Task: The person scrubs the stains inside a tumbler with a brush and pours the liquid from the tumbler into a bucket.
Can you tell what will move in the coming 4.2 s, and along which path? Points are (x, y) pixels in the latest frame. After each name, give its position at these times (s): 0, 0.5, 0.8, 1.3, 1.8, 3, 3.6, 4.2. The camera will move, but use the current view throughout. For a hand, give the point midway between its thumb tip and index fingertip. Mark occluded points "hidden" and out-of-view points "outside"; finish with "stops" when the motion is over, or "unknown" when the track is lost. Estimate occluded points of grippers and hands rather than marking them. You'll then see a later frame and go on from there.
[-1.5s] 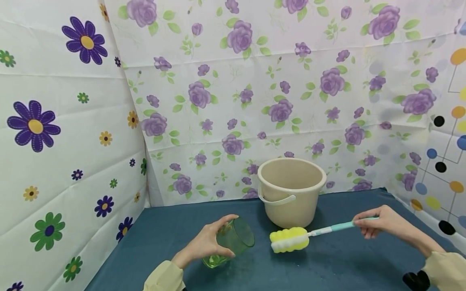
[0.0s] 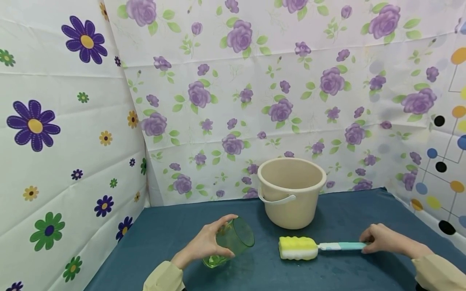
green translucent tumbler: (230, 242) (230, 242) (230, 242) (230, 242) (230, 242) (230, 242) (229, 241) (230, 232)
left hand: (234, 230) (233, 230) (233, 230) (233, 230) (233, 230) (233, 230) (232, 229) (233, 220)
right hand: (352, 245) (352, 246) (353, 247) (344, 227) (330, 189) (312, 171) stops

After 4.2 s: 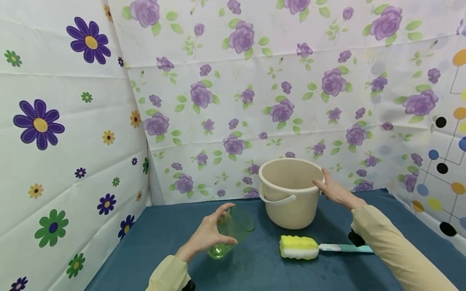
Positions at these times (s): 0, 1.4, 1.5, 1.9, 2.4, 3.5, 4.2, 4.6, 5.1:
green translucent tumbler: (231, 231) (234, 195) (235, 193) (240, 177) (253, 164) (248, 167) (240, 198) (243, 215) (247, 233)
left hand: (234, 220) (233, 178) (234, 176) (244, 165) (264, 160) (259, 162) (239, 181) (236, 194) (241, 214)

